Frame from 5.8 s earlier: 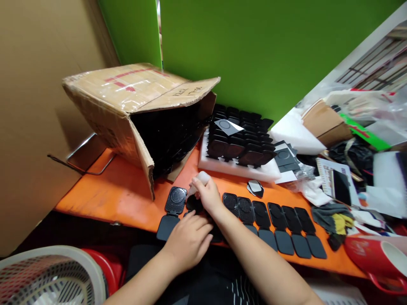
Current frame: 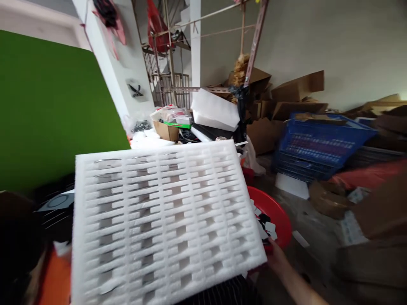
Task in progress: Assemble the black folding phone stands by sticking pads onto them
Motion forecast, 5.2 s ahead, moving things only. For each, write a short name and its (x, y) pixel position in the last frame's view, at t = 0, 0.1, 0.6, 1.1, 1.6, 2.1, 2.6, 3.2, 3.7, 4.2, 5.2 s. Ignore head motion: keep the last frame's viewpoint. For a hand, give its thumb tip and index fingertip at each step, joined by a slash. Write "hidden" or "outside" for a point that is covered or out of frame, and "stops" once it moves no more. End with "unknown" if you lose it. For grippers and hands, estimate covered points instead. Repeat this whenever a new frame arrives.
white slotted foam tray: hidden hidden hidden (125, 212) (105, 210) (94, 208) (81, 182) (93, 180) stops
silver metal ring: hidden hidden hidden hidden (78, 155) (90, 179) (103, 205) (133, 237) (125, 244) stops
silver metal ring: hidden hidden hidden hidden hidden hidden hidden hidden (135, 231) (108, 271) (105, 267)

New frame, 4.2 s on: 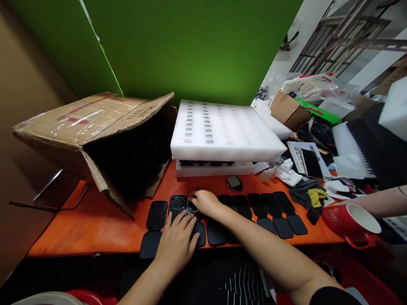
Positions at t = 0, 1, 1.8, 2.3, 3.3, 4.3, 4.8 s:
silver metal ring: hidden hidden (236, 156) (210, 177) (179, 202) stops
silver metal ring: hidden hidden hidden (179, 181) (159, 210) stops
left hand: (197, 231)/(199, 218) (189, 130)/(188, 130) (211, 141)/(208, 140) (179, 174)/(180, 171) (155, 203)/(157, 201) (211, 139)/(212, 139) (213, 141)/(208, 141)
right hand: (189, 197)/(187, 199) (216, 129)/(211, 131) (238, 148)/(237, 151) (195, 193)/(193, 195) (187, 193)/(185, 195) (211, 132)/(208, 137) (253, 178)/(246, 179)

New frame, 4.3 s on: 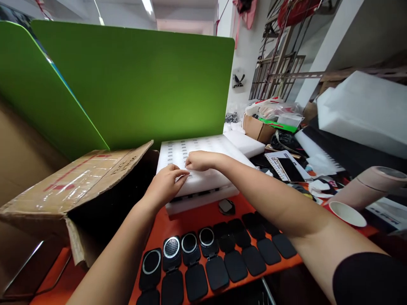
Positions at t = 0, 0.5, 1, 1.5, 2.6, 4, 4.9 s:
silver metal ring: hidden (231, 213) (223, 232) stops
silver metal ring: hidden hidden (186, 168) (212, 218) (237, 228) stops
silver metal ring: hidden hidden hidden hidden hidden (228, 167) (250, 222)
left hand: (188, 177)/(190, 176) (190, 178)/(187, 178) (182, 170)/(178, 169) (208, 217)/(205, 223) (239, 238)/(243, 225) (189, 163)/(188, 163) (231, 216)/(230, 221)
right hand: (188, 169)/(188, 173) (232, 204)/(228, 206) (225, 223)/(223, 226) (224, 218)/(217, 215) (223, 191)/(216, 190) (236, 162)/(233, 162) (252, 213)/(245, 211)

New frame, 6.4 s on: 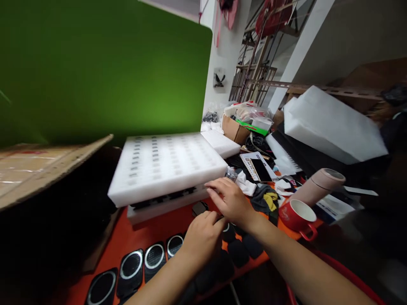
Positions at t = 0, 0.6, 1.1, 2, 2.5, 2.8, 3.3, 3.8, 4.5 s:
silver metal ring: hidden hidden hidden (152, 154) (157, 157) (156, 158) (156, 159) (158, 159) (141, 147)
silver metal ring: hidden hidden hidden hidden hidden (169, 136) (230, 187) (247, 212) (247, 213)
left hand: (219, 227)/(226, 222) (166, 184)/(163, 168) (162, 157)/(159, 167) (144, 148)/(150, 147) (151, 152)/(155, 149) (151, 153)/(154, 149) (155, 155)/(156, 154) (157, 155)/(157, 161) (136, 143)/(140, 142)
right hand: (209, 188)/(204, 187) (170, 142)/(168, 143) (167, 141)/(166, 141) (166, 136)/(165, 138) (170, 137)/(169, 140) (171, 134)/(171, 135) (230, 180)/(229, 184) (248, 203)/(246, 206) (250, 207)/(246, 207)

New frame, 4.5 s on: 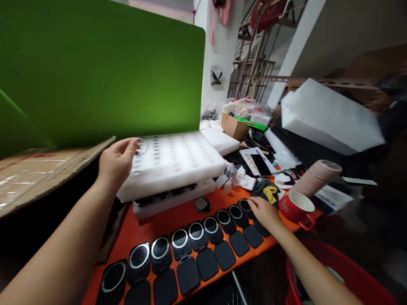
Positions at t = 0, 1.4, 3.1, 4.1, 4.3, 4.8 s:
black adhesive pad: hidden hidden hidden (179, 290) (193, 264) (189, 234)
pad backing paper: hidden hidden hidden (174, 269) (183, 275) (210, 292)
left hand: (136, 143)/(140, 142) (183, 241)/(189, 225) (161, 295)/outside (178, 290)/(184, 275) (174, 302)/(181, 301) (197, 298)/(201, 301)
right hand: (249, 200)/(245, 200) (253, 212)/(246, 208) unknown

